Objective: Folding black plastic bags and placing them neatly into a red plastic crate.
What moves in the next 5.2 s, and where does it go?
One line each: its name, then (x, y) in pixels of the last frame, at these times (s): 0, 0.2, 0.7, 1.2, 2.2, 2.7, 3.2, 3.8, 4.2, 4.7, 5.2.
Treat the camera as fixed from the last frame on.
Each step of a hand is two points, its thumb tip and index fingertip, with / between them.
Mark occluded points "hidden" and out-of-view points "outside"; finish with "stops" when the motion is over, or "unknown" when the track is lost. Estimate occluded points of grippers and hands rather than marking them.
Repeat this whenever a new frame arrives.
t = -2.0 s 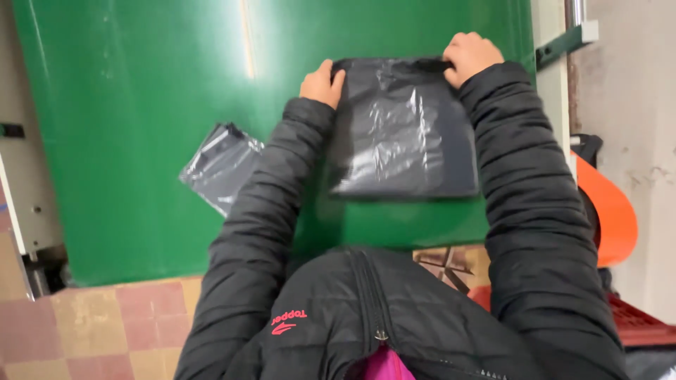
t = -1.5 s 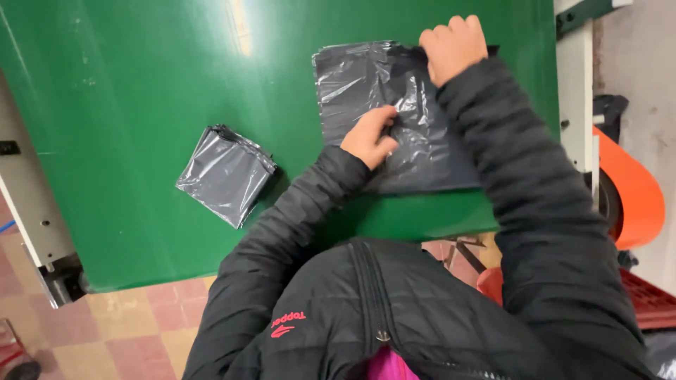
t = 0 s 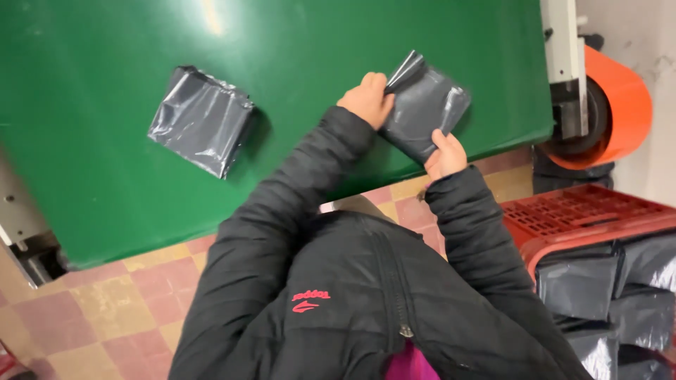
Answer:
black plastic bag: (425, 109) (436, 105) (242, 113) (252, 120) (513, 302) (650, 243) (635, 247) (635, 247) hidden hidden hidden
black plastic bag: (201, 121) (201, 121) (201, 121) (211, 92) (540, 310) (657, 253) hidden hidden hidden hidden hidden
left hand: (398, 98)/(386, 93) (395, 90)/(391, 86) (201, 111)/(187, 99) (221, 101)/(185, 75) (535, 313)/(576, 310) outside (637, 259)/outside (561, 190)/(594, 165) (370, 238)/(368, 220) outside outside
right hand: (438, 130)/(428, 123) (438, 144)/(440, 141) (263, 131)/(274, 97) (258, 131)/(278, 102) (520, 301)/(547, 298) (644, 245)/(662, 238) (623, 289)/(664, 292) (545, 208)/(585, 194) (566, 140)/(604, 125) (359, 145)/(370, 131) (292, 102)/(300, 80)

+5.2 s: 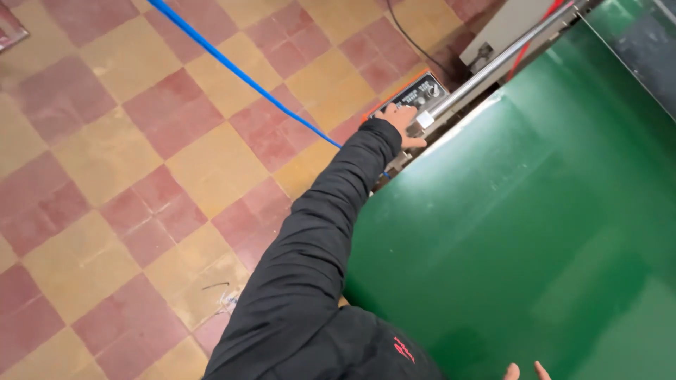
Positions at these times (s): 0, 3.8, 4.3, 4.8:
left hand: (423, 146)/(413, 113) outside outside (284, 350)/(278, 351)
right hand: (514, 350)/(537, 354) outside outside outside

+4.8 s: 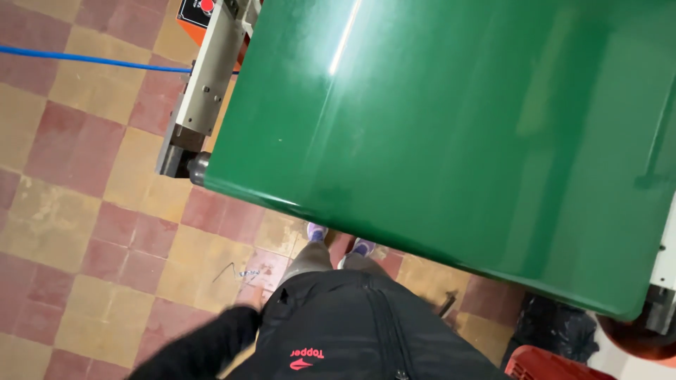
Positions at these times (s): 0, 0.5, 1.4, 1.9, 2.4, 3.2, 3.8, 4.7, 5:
left hand: (279, 277)/(279, 281) (327, 268)/(318, 267) outside outside outside outside outside (443, 275)/(446, 253) (458, 272)/(477, 246)
right hand: (434, 312)/(438, 304) (404, 244)/(409, 246) outside outside outside outside outside (499, 249)/(525, 239) (580, 238)/(605, 240)

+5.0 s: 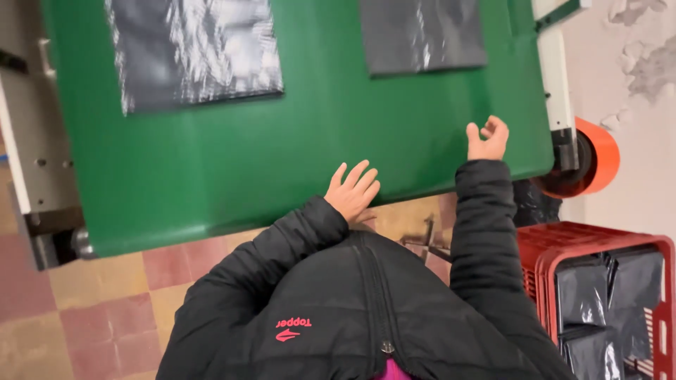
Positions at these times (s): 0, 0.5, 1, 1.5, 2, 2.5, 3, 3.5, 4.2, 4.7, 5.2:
black plastic bag: (423, 32) (427, 109) (410, 88) (400, 87) (401, 83) (414, 111) (434, 114) (442, 118) (446, 107) stops
black plastic bag: (195, 47) (195, 47) (195, 47) (195, 47) (195, 47) (195, 47) (195, 47) (195, 47) (195, 47) (157, 197) (266, 114)
left hand: (374, 213)/(375, 182) (403, 191)/(411, 175) (380, 87)/(381, 80) (357, 35)/(347, 36) (410, 78)/(410, 60) (360, 120)/(347, 101) (403, 152)/(397, 149) (416, 109)/(405, 109) (267, 239)/(249, 218) (202, 261)/(204, 237) (198, 83)/(199, 76)
right hand: (470, 125)/(490, 116) (476, 169)/(500, 167) (534, 75)/(496, 94) (432, 30)/outside (444, 36)/(447, 30) (458, 129)/(457, 125) (407, 166)/(402, 147) (452, 137)/(441, 128) (309, 227)/(281, 222) (305, 219)/(287, 215) (326, 74)/(321, 61)

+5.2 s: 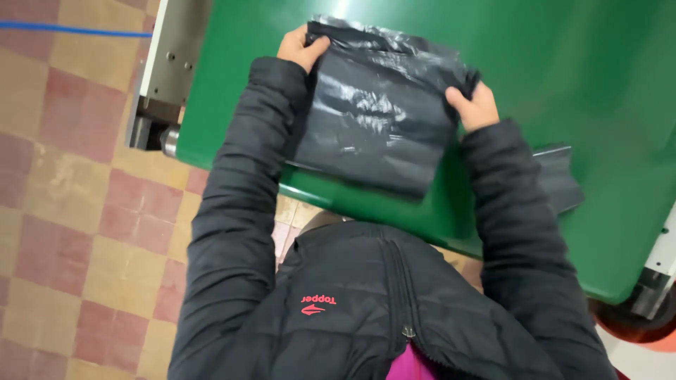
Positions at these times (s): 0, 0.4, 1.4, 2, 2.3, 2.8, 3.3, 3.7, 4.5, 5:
black plastic bag: (556, 179) (556, 179) (556, 179) (556, 179) (556, 179) (556, 179) (538, 175) (548, 164) hidden hidden
black plastic bag: (378, 111) (367, 115) (358, 144) (391, 154) (403, 157) (426, 179) (526, 165) (526, 146) outside outside
left hand: (328, 46)/(332, 40) (331, 42)/(321, 34) (279, 98)/(301, 96) (357, 163)/(350, 168) (380, 134)/(371, 128) (431, 157)/(430, 147) (539, 146)/(528, 137) (536, 153)/(534, 133) outside (530, 325)/(561, 326)
right hand: (447, 94)/(449, 79) (419, 65)/(437, 33) (384, 176)/(379, 173) (350, 200)/(346, 186) (404, 183)/(403, 170) (443, 196)/(457, 191) (551, 189)/(586, 192) (557, 191)/(610, 192) outside outside

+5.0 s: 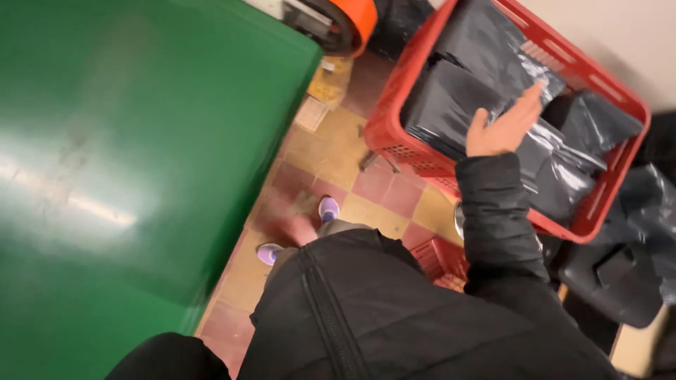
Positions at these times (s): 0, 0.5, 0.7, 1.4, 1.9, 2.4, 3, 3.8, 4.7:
black plastic bag: hidden hidden hidden outside (109, 156) (5, 224) (108, 159) (80, 170) (83, 229)
left hand: (262, 236)/(258, 211) (135, 353)/(108, 338) outside outside (235, 227)/(230, 215) (143, 252)/(144, 245) (59, 174)/(44, 179) (126, 156)/(91, 147) (160, 247)/(151, 242)
right hand: (483, 112)/(535, 88) (245, 149)/(245, 110) (196, 173)/(181, 141) (242, 144)/(240, 116) (292, 118)/(298, 111) (260, 99)/(249, 109) (118, 66)/(128, 52) (115, 84)/(102, 70) (220, 161)/(208, 164)

